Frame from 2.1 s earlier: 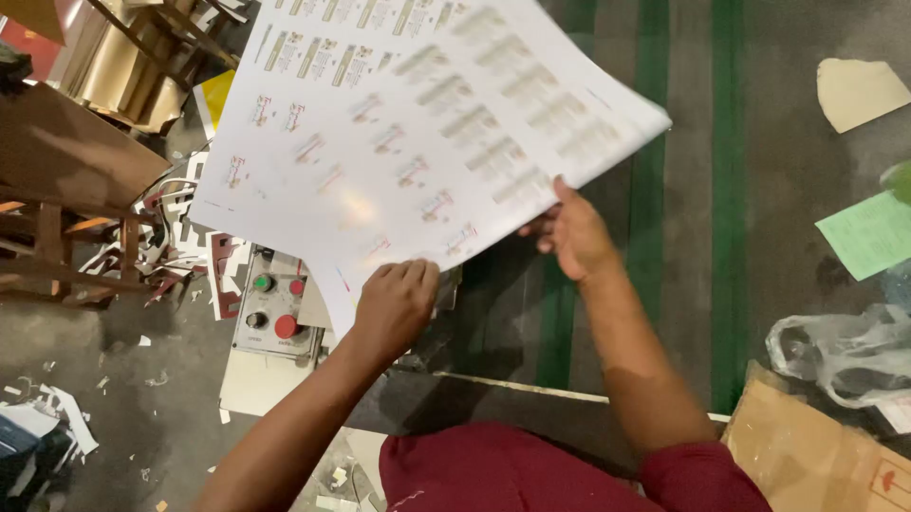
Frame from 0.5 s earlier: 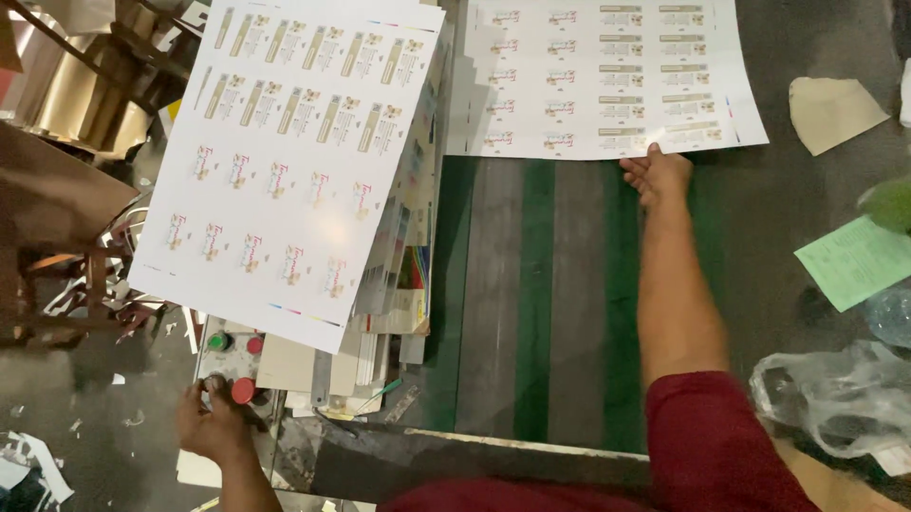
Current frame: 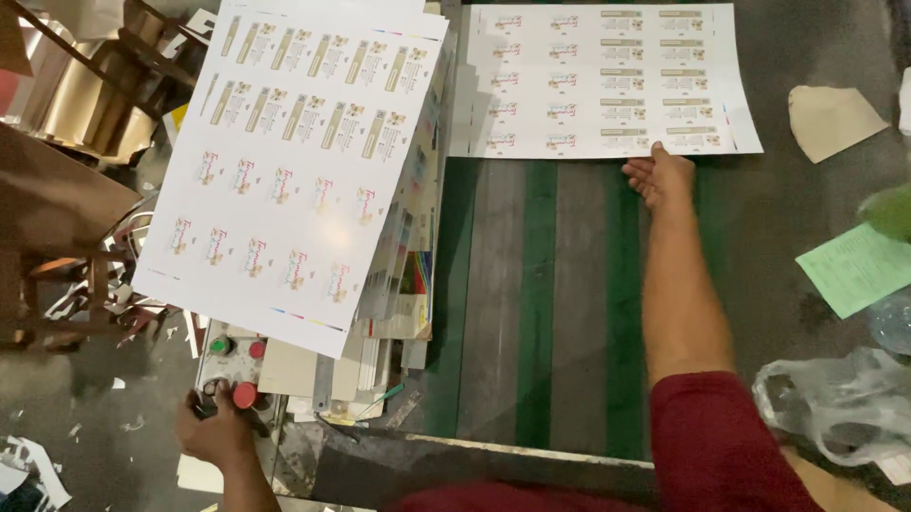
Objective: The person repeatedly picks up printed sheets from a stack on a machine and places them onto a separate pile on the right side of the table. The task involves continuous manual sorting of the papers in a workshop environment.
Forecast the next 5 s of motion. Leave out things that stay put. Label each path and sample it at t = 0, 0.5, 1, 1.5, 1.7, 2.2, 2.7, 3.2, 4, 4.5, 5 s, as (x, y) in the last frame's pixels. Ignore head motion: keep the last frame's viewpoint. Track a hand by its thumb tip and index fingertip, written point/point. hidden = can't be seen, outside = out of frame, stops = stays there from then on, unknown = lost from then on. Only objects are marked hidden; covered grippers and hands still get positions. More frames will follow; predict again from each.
white printed sheet: (598, 81) (598, 74) (618, 60) stops
white printed sheet: (292, 168) (292, 168) (292, 168) (292, 168) (292, 168) (292, 168) (292, 168) (303, 146) (439, 157) (598, 192) (605, 169)
left hand: (223, 386)/(199, 394) (223, 386)/(208, 392) (226, 380)/(215, 385) (220, 385)/(214, 390) (225, 386)/(213, 392) (214, 391)/(197, 399) (377, 253)/(322, 227) (387, 254)/(330, 231) (389, 299)/(392, 276) (370, 297)/(340, 272) (354, 308)/(323, 287)
right hand: (657, 142)/(643, 149) (650, 144)/(640, 153) (647, 165)/(640, 178) (629, 200)/(619, 210) (624, 211)/(613, 221) (605, 191)/(601, 193) (567, 158)/(599, 124) (571, 97)/(597, 74) (523, 198)/(499, 208) (643, 255)/(641, 245) (630, 233)/(631, 224)

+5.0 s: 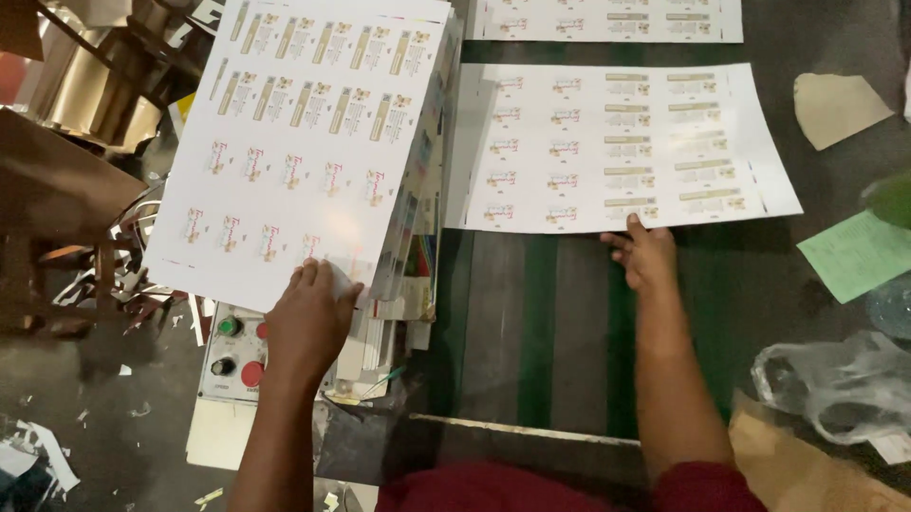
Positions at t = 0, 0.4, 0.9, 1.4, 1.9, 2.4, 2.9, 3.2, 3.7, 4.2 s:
white printed sheet: (605, 149) (603, 111) (513, 153) stops
white printed sheet: (299, 156) (295, 152) (382, 152) (549, 246) (580, 283) (573, 272) (566, 231) (612, 239) (591, 206) (590, 169)
left hand: (354, 283)/(325, 262) (357, 285)/(337, 272) (367, 327)/(374, 304) (232, 351)/(223, 337) (242, 335)/(229, 342) (237, 337)/(223, 343) (236, 339)/(221, 346) (238, 342)/(220, 352) (231, 343)/(215, 348) (231, 340)/(213, 348)
right hand: (631, 215)/(632, 206) (626, 174)/(618, 171) (553, 235)/(543, 228) (628, 308)/(628, 297) (651, 364)/(648, 351) (654, 346)/(652, 338) (635, 307)/(632, 303) (674, 316)/(670, 309) (643, 274)/(635, 270) (641, 234)/(631, 231)

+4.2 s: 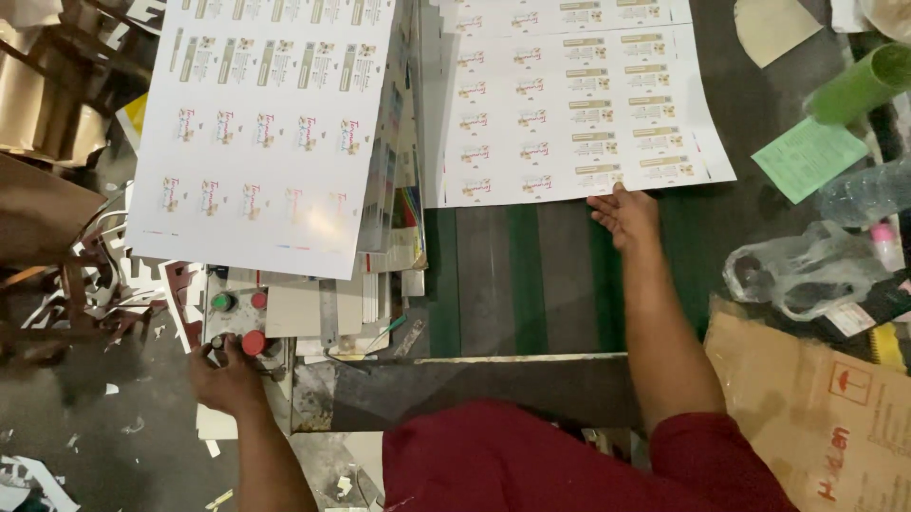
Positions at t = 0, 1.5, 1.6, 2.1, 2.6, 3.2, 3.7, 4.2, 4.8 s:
white printed sheet: (569, 117) (577, 62) (577, 62) (577, 62) (577, 62) (577, 62) (577, 62) hidden hidden
white printed sheet: (266, 117) (284, 141) (321, 142) (437, 191) (589, 204) (591, 173) (594, 136) (603, 131) (603, 131)
white printed sheet: hidden hidden (258, 135) (258, 135) (258, 135) (286, 133) (300, 118) (355, 124) (434, 209)
left hand: (230, 338)/(212, 348) (371, 228)/(351, 215) (366, 251)/(365, 242) (425, 344)/(421, 315) (385, 238)/(335, 219) (342, 234)/(345, 240) (349, 230)/(344, 236) (383, 257)/(388, 254) (349, 319)/(371, 307)
right hand: (617, 183)/(607, 183) (534, 267)/(524, 262) (520, 265)/(508, 260) (571, 229)/(558, 222) (663, 277)/(660, 266) (646, 251)/(638, 247) (637, 207)/(627, 207) (586, 219)/(576, 218) (568, 222)/(560, 222)

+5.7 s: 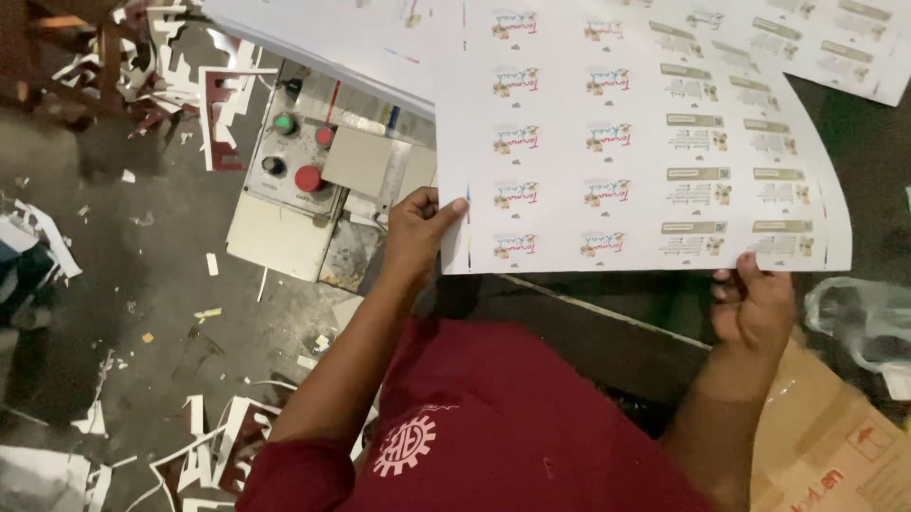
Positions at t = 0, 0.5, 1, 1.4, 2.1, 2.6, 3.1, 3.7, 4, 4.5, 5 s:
white printed sheet: (641, 142) (723, 174) (730, 110) (751, 53) outside stops
white printed sheet: (349, 31) (349, 31) outside outside outside (632, 104) (741, 184) (769, 138) (799, 84) outside outside
left hand: (461, 207)/(461, 202) (467, 94)/(430, 42) (440, 77)/(421, 77) (441, 54)/(420, 71) (478, 169)/(486, 155) (310, 194)/(293, 171) (285, 158)/(270, 164) (274, 147)/(235, 147) (368, 59)/(341, 31) (476, 41)/(430, 27) (483, 143)/(479, 132)
right hand: (746, 253)/(749, 240) (784, 287)/(790, 275) (755, 237)/(751, 233) (763, 181)/(753, 177) (630, 148)/(614, 138) (676, 198)/(666, 195) (728, 292)/(728, 282) (726, 259)/(720, 251) (736, 213)/(730, 206) (730, 233)/(715, 228) (619, 150)/(602, 139)

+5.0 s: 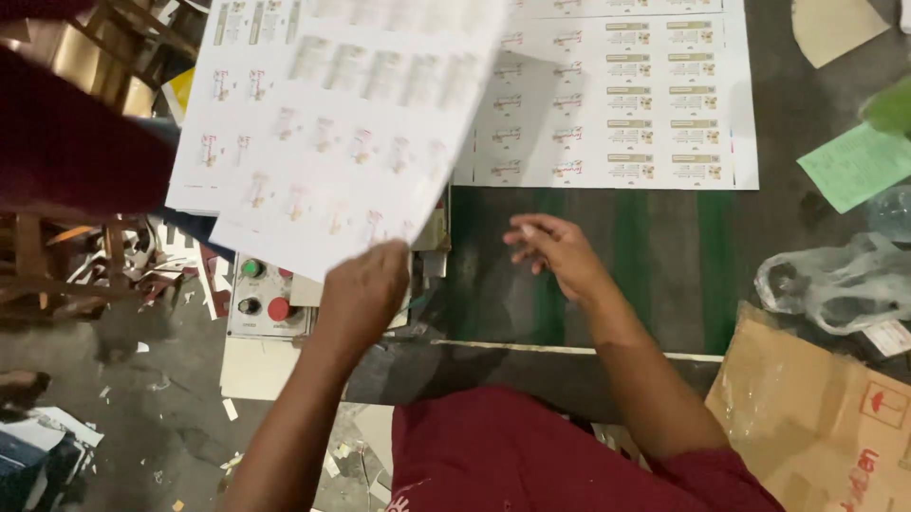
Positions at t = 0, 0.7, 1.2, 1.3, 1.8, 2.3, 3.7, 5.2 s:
white printed sheet: (363, 121) (561, 199) (610, 216) (605, 208) (598, 154) (596, 111) (596, 111) hidden
white printed sheet: (228, 100) (228, 100) (228, 100) (277, 119) (290, 93) (330, 104) (611, 238) (601, 69)
white printed sheet: hidden hidden hidden hidden hidden (223, 60) (281, 123) (488, 157)
left hand: (402, 265)/(396, 258) (378, 263)/(370, 239) (387, 200)/(346, 199) (382, 200)/(348, 207) (330, 189)/(329, 203) (382, 292)/(382, 278) (389, 207)/(350, 207) (366, 342)/(382, 320)
right hand: (527, 230)/(515, 223) (650, 278)/(640, 275) (670, 300)/(664, 290) (662, 291)/(659, 282) (658, 234)/(646, 236) (544, 224)/(530, 216) (683, 332)/(678, 326) (563, 199)/(543, 191)

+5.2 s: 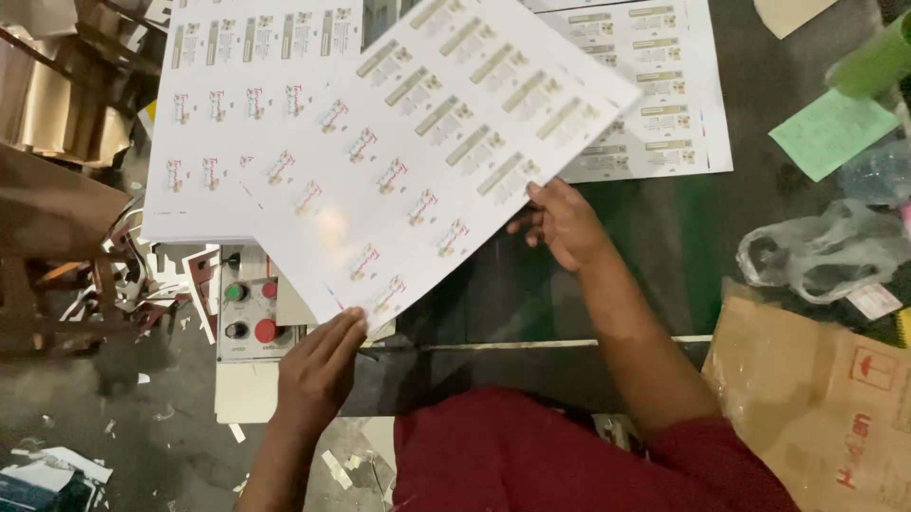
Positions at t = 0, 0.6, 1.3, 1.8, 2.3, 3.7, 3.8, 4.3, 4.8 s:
white printed sheet: (427, 149) (550, 209) (551, 204) (518, 36) stops
white printed sheet: (235, 100) (235, 100) (242, 120) (236, 100) (347, 151) (573, 187) (573, 175) (549, 123) (549, 123)
white printed sheet: hidden hidden hidden hidden (198, 106) (245, 107) (249, 101) (291, 121) (385, 169)
left hand: (346, 343)/(359, 320) (335, 232)/(316, 204) (347, 226)/(342, 226) (307, 194)/(310, 201) (342, 340)/(349, 321) (328, 192)/(327, 199) (326, 189)/(326, 196) (360, 254)/(360, 254) (331, 358)/(335, 340)
right hand: (537, 186)/(517, 179) (654, 279)/(650, 271) (640, 269)/(633, 269) (614, 251)/(605, 249) (499, 175)/(479, 176) (645, 269)/(642, 262) (646, 256)/(640, 251) (572, 244)/(562, 240) (534, 199)/(523, 197)

